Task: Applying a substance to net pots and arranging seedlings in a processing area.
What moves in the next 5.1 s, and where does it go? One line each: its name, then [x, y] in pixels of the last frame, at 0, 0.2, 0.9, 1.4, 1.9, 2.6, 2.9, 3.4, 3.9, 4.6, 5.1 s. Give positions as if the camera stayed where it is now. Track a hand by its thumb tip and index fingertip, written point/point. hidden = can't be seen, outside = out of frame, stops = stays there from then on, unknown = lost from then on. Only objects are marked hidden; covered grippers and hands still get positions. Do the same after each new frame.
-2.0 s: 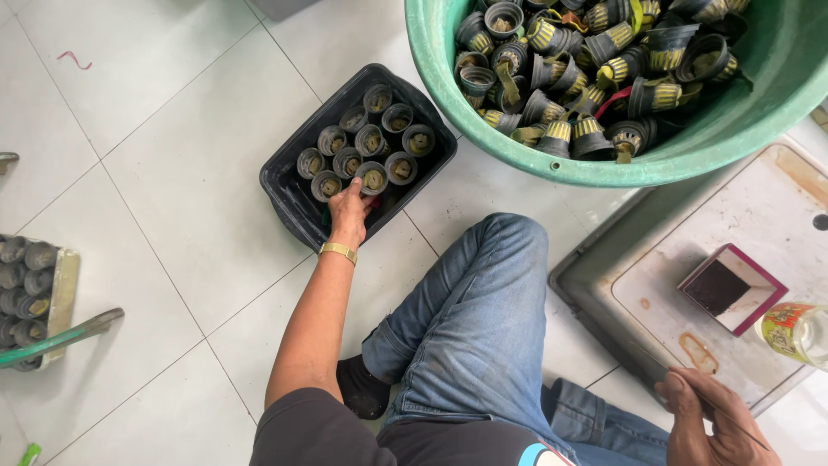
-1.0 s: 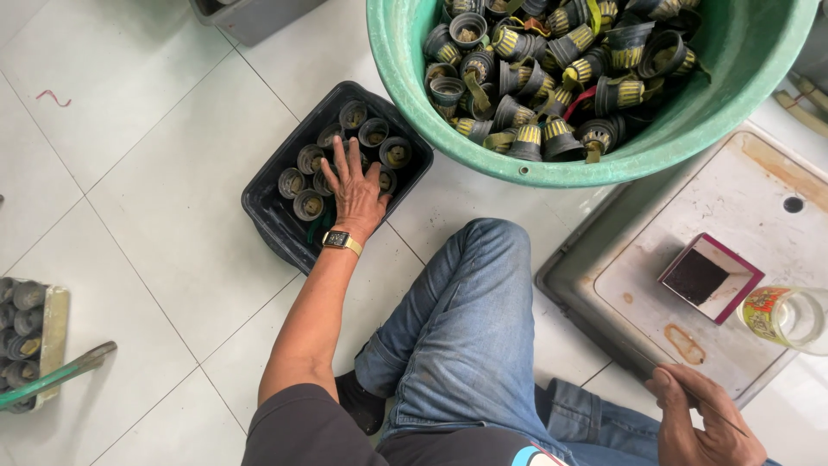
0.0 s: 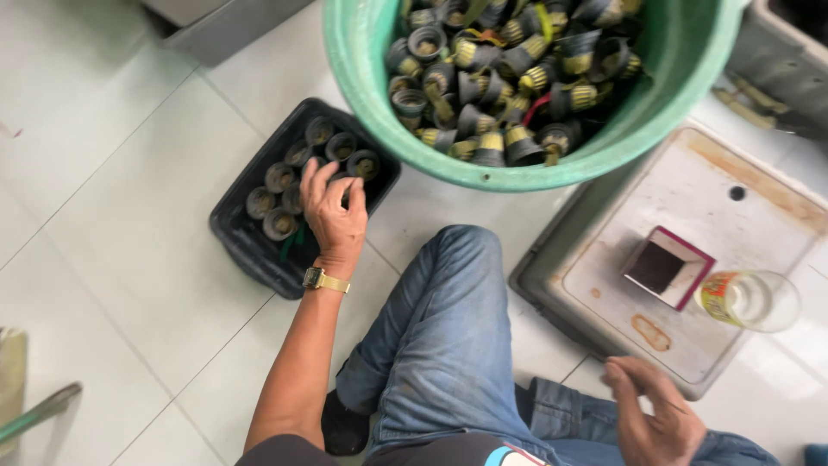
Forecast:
thin wooden stick: [660, 412] [651, 417] [666, 433] [636, 404] outside outside outside outside outside outside outside
grey net pot with yellow sponge: [490, 149] [490, 149] [500, 123] [581, 249] [621, 301] [692, 395] [721, 415] [735, 431] [767, 440] [774, 457] [789, 465]
left hand: [360, 183]/[353, 177] [451, 129]/[454, 107] [499, 92]/[496, 69] [554, 179]/[563, 149] [520, 255]/[537, 234] [704, 459]/[720, 354] [689, 450]/[744, 370] [683, 438]/[747, 390] [723, 460]/[764, 407] [716, 465]/[757, 426] outside/[764, 428]
right hand: [619, 367]/[623, 361] [612, 402]/[613, 395] [637, 415]/[636, 412] [622, 403]/[625, 393] [662, 453]/[664, 445] [678, 445]/[681, 432] outside/[708, 463] outside outside outside outside

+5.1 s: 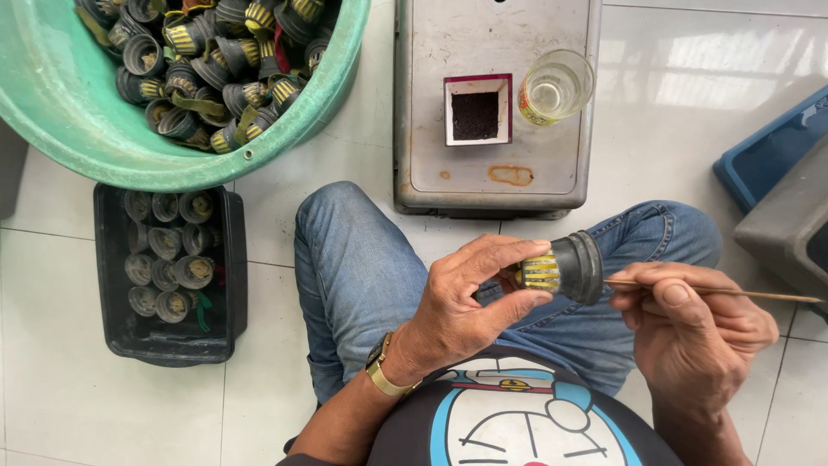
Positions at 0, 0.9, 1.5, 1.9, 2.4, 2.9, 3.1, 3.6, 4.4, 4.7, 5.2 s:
thin wooden stick: [705, 290] [665, 302] [661, 352] [635, 359] [657, 366] [654, 360] [649, 359] [646, 350] [656, 354] [679, 345] [655, 350]
grey net pot with yellow sponge: [564, 269] [552, 278] [542, 271] [550, 275] [549, 274] [563, 269] [562, 269] [566, 271] stops
left hand: [542, 302]/[545, 245] [542, 307]/[545, 256] [532, 288]/[537, 237] [541, 284]/[543, 236] [531, 280]/[541, 236] [552, 287]/[562, 232] [547, 285]/[560, 232] [545, 281]/[564, 236] [542, 285]/[568, 239] stops
right hand: [677, 283]/[648, 282] [611, 288]/[604, 274] [622, 330]/[633, 307] [586, 321]/[599, 302] [603, 323]/[619, 305] [578, 300]/[592, 286] [577, 298]/[590, 284] [577, 296]/[587, 282] [581, 292]/[594, 281] [587, 292]/[599, 280] [579, 294]/[590, 283]

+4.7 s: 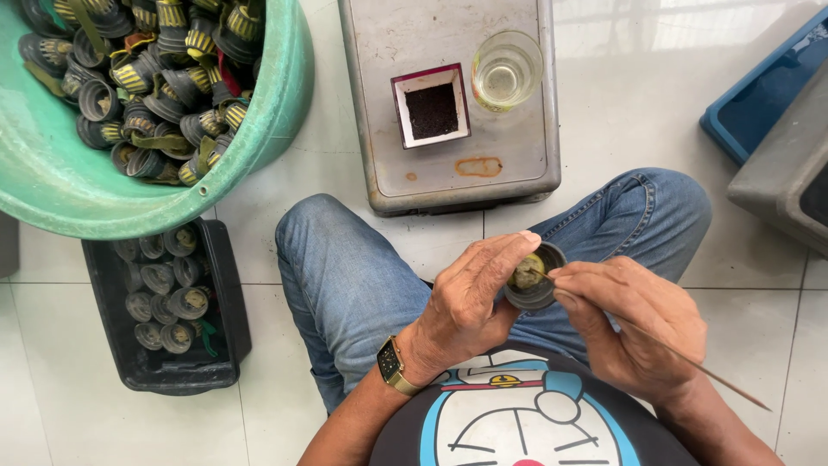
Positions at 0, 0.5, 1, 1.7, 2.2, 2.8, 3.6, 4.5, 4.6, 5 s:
thin wooden stick: [653, 340] [630, 347] [645, 331] [639, 349] [634, 353] [648, 346] [642, 229] [586, 62] [602, 64] [632, 80]
grey net pot with yellow sponge: [534, 274] [536, 276] [537, 281] [539, 278] [538, 277] [533, 276] [515, 300] [370, 172] [363, 152] [365, 149]
left hand: [518, 283]/[534, 238] [521, 285]/[536, 238] [517, 285]/[540, 241] [522, 287]/[540, 239] [521, 286]/[536, 236] [520, 289]/[531, 234] [500, 315]/[515, 262] [366, 193]/[375, 160] [361, 182]/[368, 155] [366, 183]/[349, 116]
right hand: [558, 290]/[568, 277] [551, 292]/[559, 281] [555, 287]/[562, 275] [550, 292]/[558, 280] [551, 296]/[558, 283] [555, 297]/[563, 285] [603, 230]/[598, 224] [575, 64]/[580, 51] [587, 66]/[592, 53] [623, 74]/[622, 66]

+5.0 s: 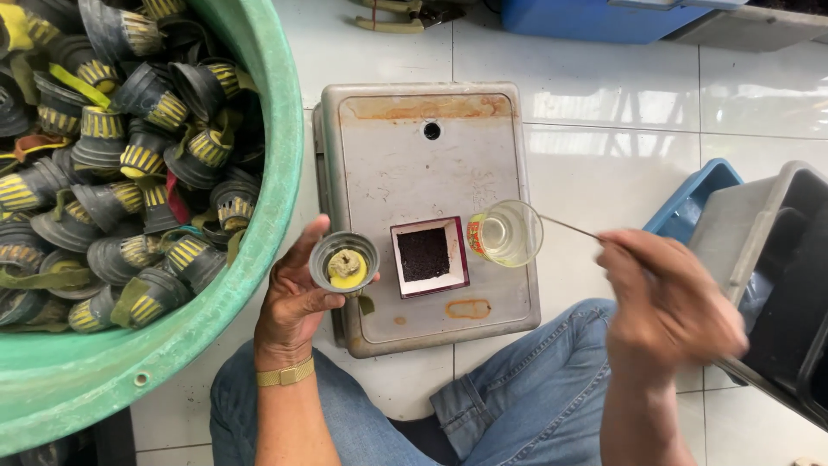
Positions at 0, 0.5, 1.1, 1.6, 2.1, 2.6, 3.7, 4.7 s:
thin wooden stick: [621, 245] [577, 347] [485, 296] [480, 299] [520, 283] [609, 336] outside outside
grey net pot with yellow sponge: [344, 264] [355, 296] [364, 300] [365, 301] [368, 296] [451, 353] [541, 435] [557, 442]
left hand: [345, 301]/[326, 227] [337, 325]/[343, 251] [340, 328]/[349, 262] [340, 328]/[350, 265] [347, 332]/[355, 260] [423, 400]/[436, 306] outside/[540, 413] outside/[572, 450]
right hand: [612, 237]/[613, 232] [536, 298]/[549, 295] [474, 290]/[480, 278] [466, 291]/[472, 281] [530, 283]/[523, 278] [632, 342]/[613, 340] outside outside

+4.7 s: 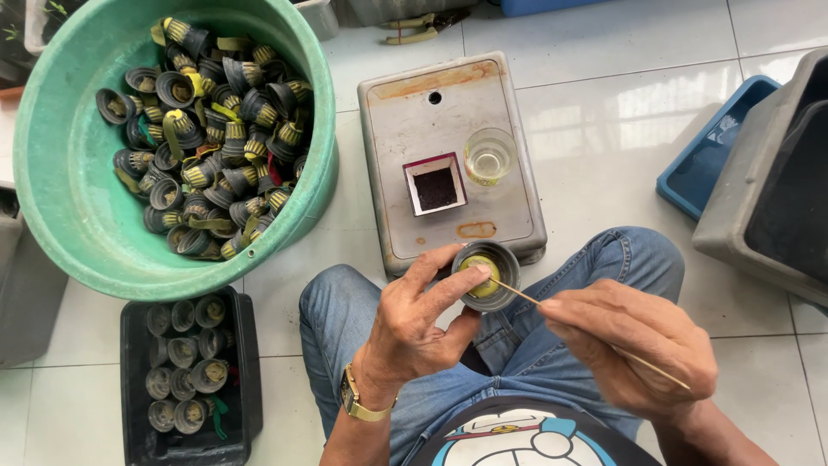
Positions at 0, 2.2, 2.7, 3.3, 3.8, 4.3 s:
thin wooden stick: [589, 333] hidden hidden hidden [595, 306] [588, 304]
grey net pot with yellow sponge: [485, 276] [168, 424] hidden hidden hidden [150, 423]
grey net pot with yellow sponge and wick: hidden [217, 213] [217, 213] [217, 213] [217, 213] [242, 157]
left hand: [468, 308]/[482, 266] [179, 429]/[159, 427] [186, 423]/[157, 423] [183, 428]/[148, 425] [109, 310]/[95, 313] [229, 155]/[223, 155]

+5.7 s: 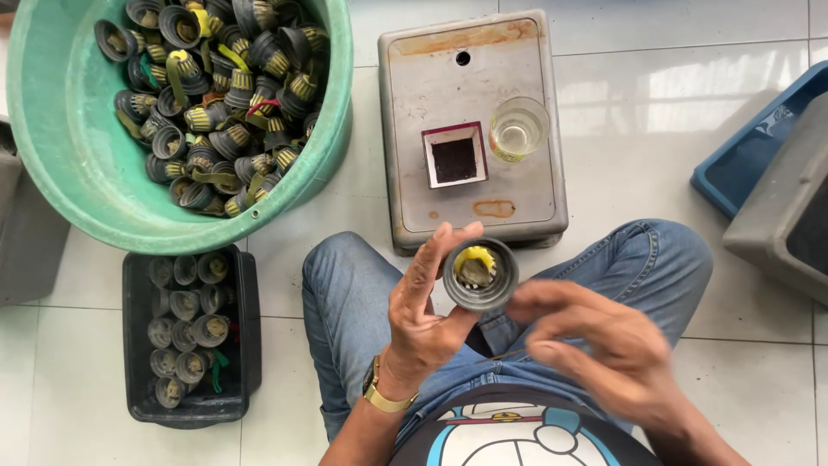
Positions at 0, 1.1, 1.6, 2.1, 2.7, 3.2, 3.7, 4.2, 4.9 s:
thin wooden stick: [569, 342] [680, 354] [638, 386] [649, 382] [663, 376] [642, 369] [678, 359] [664, 351] [678, 295]
grey net pot with yellow sponge and wick: [480, 273] [507, 276] [516, 282] [491, 258] [522, 272] [526, 267] [527, 273] [524, 266] [504, 292]
left hand: [495, 298]/[447, 226] [483, 274]/[501, 209] [504, 306]/[502, 210] [503, 299]/[480, 208] [517, 312]/[507, 218] [525, 304]/[512, 220] [530, 310]/[510, 226] [530, 313]/[512, 232] [496, 287]/[503, 271]
right hand: [549, 353]/[540, 348] [634, 332]/[631, 322] [577, 352]/[589, 328] [662, 401]/[657, 375] [595, 328]/[602, 306] [587, 318]/[593, 302] [595, 315]/[596, 298] [591, 307]/[590, 292] [614, 291]/[602, 275]

